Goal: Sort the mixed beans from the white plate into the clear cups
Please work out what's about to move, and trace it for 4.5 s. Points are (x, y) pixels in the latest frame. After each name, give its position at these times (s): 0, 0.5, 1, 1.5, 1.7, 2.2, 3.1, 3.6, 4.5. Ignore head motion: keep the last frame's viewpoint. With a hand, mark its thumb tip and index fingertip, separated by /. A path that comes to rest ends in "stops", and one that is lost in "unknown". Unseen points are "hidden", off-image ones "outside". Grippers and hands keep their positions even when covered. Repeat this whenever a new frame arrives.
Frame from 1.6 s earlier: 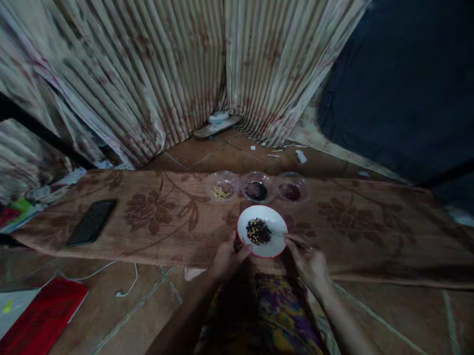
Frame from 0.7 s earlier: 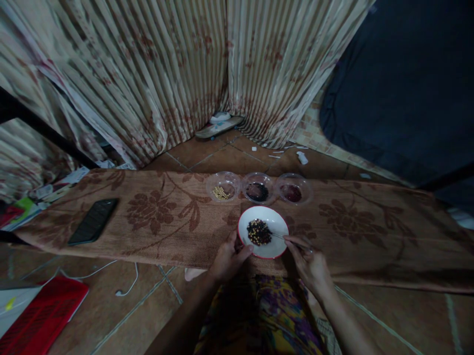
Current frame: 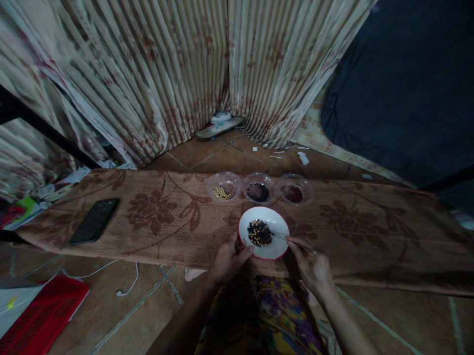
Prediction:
metal tweezers: (291, 242) (304, 223) (315, 204) (293, 238) (290, 239) stops
right hand: (290, 243)/(285, 240) (308, 222)/(305, 221) (311, 205)/(306, 201) (291, 241)/(287, 235) (289, 241)/(284, 236) (289, 242)/(284, 239) (289, 244)/(284, 240) (293, 244)/(288, 240) (290, 243)/(284, 240)

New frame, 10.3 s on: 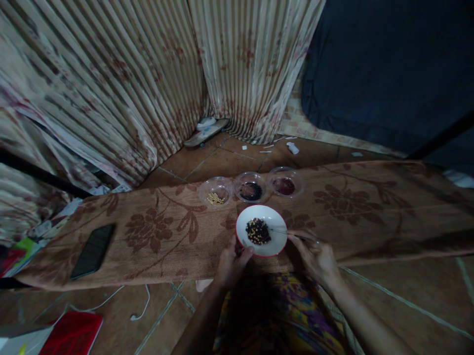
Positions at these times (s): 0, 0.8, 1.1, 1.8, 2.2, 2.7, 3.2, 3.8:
metal tweezers: (292, 235) (307, 207) (297, 237) (289, 240) stops
right hand: (291, 238)/(285, 235) (306, 209)/(303, 208) (296, 240)/(291, 236) (287, 242)/(282, 240) stops

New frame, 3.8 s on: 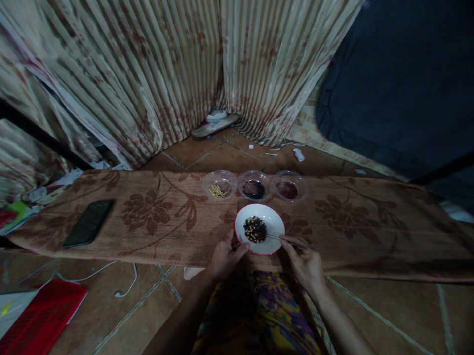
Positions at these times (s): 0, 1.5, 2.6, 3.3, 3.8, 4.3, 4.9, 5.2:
metal tweezers: (285, 240) (285, 240) (320, 191) (287, 240) (284, 232) stops
right hand: (284, 242)/(279, 240) (284, 241)/(279, 240) (317, 189)/(313, 189) (284, 242)/(279, 241) (279, 234)/(274, 232) (278, 229)/(274, 227) stops

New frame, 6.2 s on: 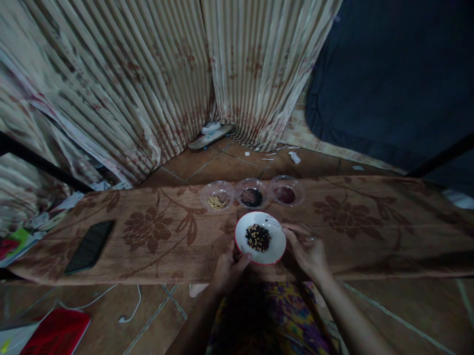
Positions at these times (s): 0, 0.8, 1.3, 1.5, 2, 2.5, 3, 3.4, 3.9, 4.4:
metal tweezers: (287, 229) (290, 231) (287, 237) (286, 237) (286, 237) (285, 238) stops
right hand: (285, 229)/(279, 227) (288, 233)/(285, 229) (283, 238)/(278, 235) (282, 238)/(278, 236) (282, 238)/(277, 235) (282, 239)/(276, 238) (281, 241)/(274, 240) (283, 240)/(278, 238) (281, 241)/(275, 240) (281, 242)/(274, 239)

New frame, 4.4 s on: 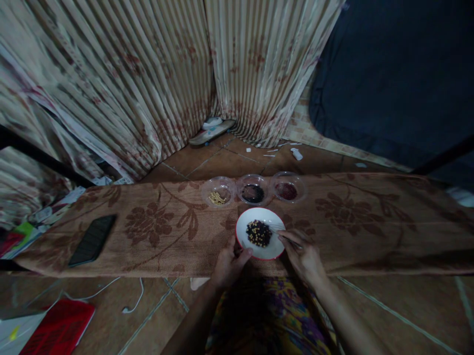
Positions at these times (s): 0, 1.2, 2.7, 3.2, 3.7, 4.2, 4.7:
metal tweezers: (284, 236) (281, 200) (288, 238) (289, 239) (293, 236) (313, 209) (310, 208)
right hand: (282, 238)/(275, 235) (279, 202)/(275, 200) (286, 239)/(281, 238) (286, 240)/(280, 239) (291, 237)/(286, 234) (307, 207)/(303, 207) (309, 208)/(305, 208)

